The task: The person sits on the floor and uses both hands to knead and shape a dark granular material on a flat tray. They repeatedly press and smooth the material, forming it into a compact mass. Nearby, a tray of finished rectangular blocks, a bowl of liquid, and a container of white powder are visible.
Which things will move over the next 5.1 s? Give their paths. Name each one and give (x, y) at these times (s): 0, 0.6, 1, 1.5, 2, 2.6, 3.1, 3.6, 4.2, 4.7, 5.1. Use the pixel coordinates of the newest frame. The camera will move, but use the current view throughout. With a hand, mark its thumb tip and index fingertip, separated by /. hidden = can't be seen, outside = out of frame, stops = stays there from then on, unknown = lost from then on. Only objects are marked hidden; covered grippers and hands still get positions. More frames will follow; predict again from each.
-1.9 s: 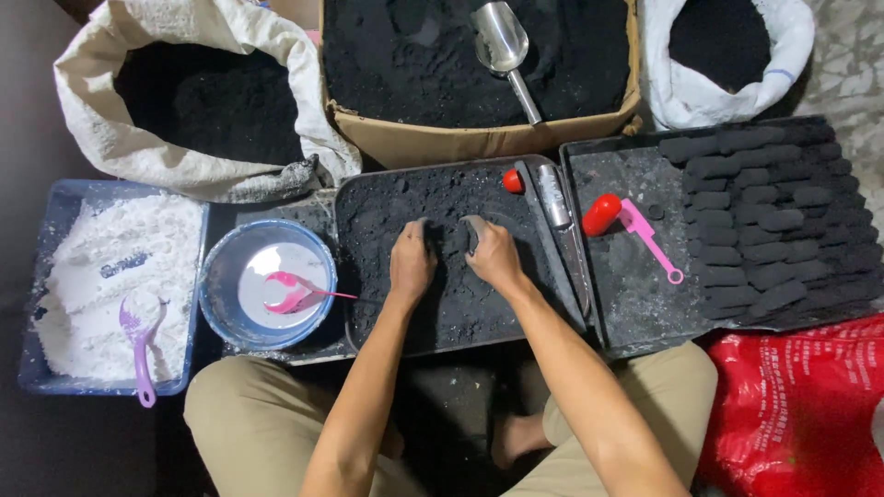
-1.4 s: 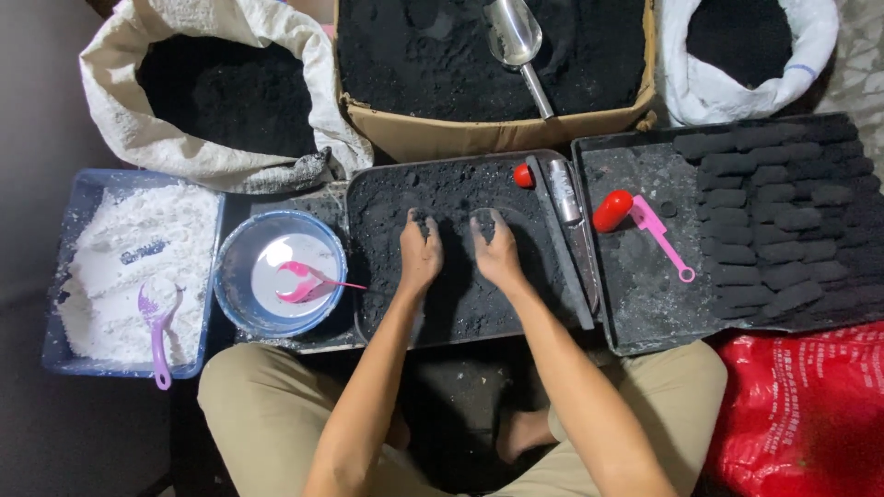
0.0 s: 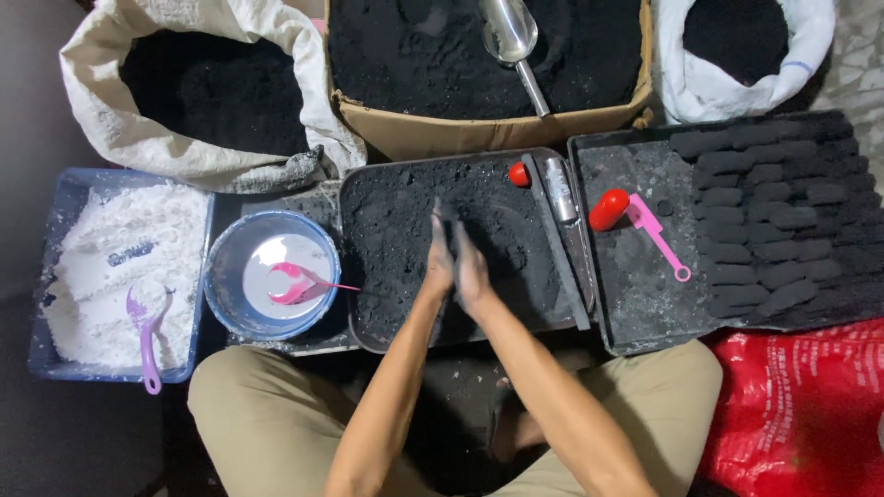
dark charcoal mixture: (452, 240) (456, 249) (444, 248) (448, 255) (446, 252) (448, 252) (448, 252) (446, 254) (451, 253) (434, 256) (426, 253)
left hand: (448, 232)/(438, 204) (455, 253)/(455, 225) (465, 262)/(439, 217) (439, 256)/(433, 224) (444, 244)/(430, 206) (444, 236)/(439, 209) (421, 229)/(418, 208) (445, 251)/(433, 218) (448, 244)/(451, 213) (416, 257)/(411, 223) (413, 258)/(410, 225)
right hand: (461, 227)/(453, 237) (457, 230)/(457, 215) (438, 260)/(446, 214) (471, 258)/(457, 226) (445, 259)/(449, 230) (451, 264)/(451, 221) (454, 228)/(463, 192) (452, 263)/(444, 221) (451, 256)/(453, 217) (445, 263)/(439, 233) (423, 263)/(416, 236)

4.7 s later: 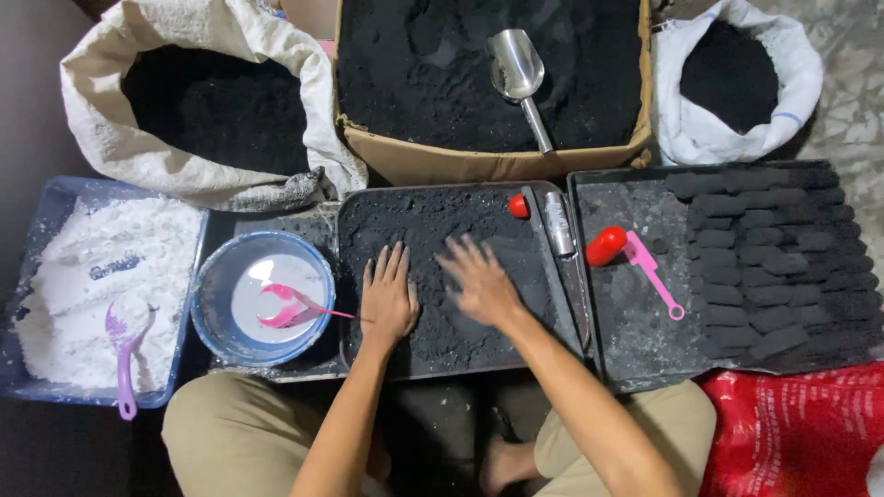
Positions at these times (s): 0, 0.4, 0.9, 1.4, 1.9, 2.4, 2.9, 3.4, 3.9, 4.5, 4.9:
dark charcoal mixture: (431, 283) (422, 279) (425, 280) (427, 279) (434, 280) (426, 279) (434, 277) (422, 279) (439, 287) (437, 284) (450, 282)
left hand: (412, 283)/(409, 248) (409, 283)/(407, 250) (409, 283)/(407, 247) (411, 283)/(416, 264) (415, 285)/(411, 259) (422, 278)/(412, 243) (420, 277)/(415, 264) (416, 279)/(413, 251) (422, 287)/(421, 275) (430, 278)/(418, 253) (457, 289)/(448, 254)
right hand: (441, 290)/(436, 260) (419, 291)/(414, 263) (427, 279)/(426, 247) (439, 319)/(418, 242) (454, 287)/(446, 259) (421, 266)/(416, 242) (432, 237)/(432, 211) (413, 301)/(417, 268) (429, 328)/(449, 260) (445, 292)/(440, 260) (455, 320)/(466, 242)

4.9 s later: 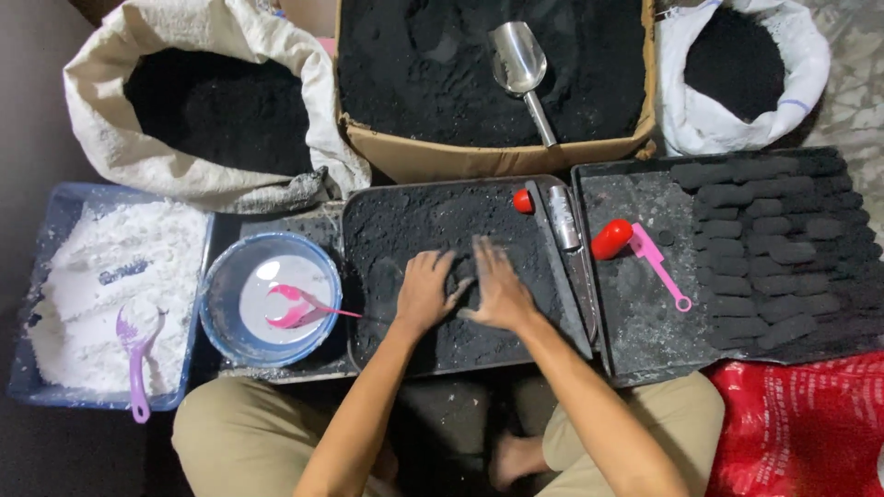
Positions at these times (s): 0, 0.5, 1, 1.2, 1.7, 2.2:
left hand: (463, 289)/(454, 254) (449, 288)/(447, 249) (439, 302)/(422, 260) (446, 298)/(420, 257) (453, 283)/(451, 255) (478, 309)/(480, 274)
right hand: (462, 319)/(472, 242) (471, 304)/(463, 268) (445, 294)/(455, 247) (454, 309)/(478, 255) (557, 252)/(569, 235) (558, 295)/(571, 277)

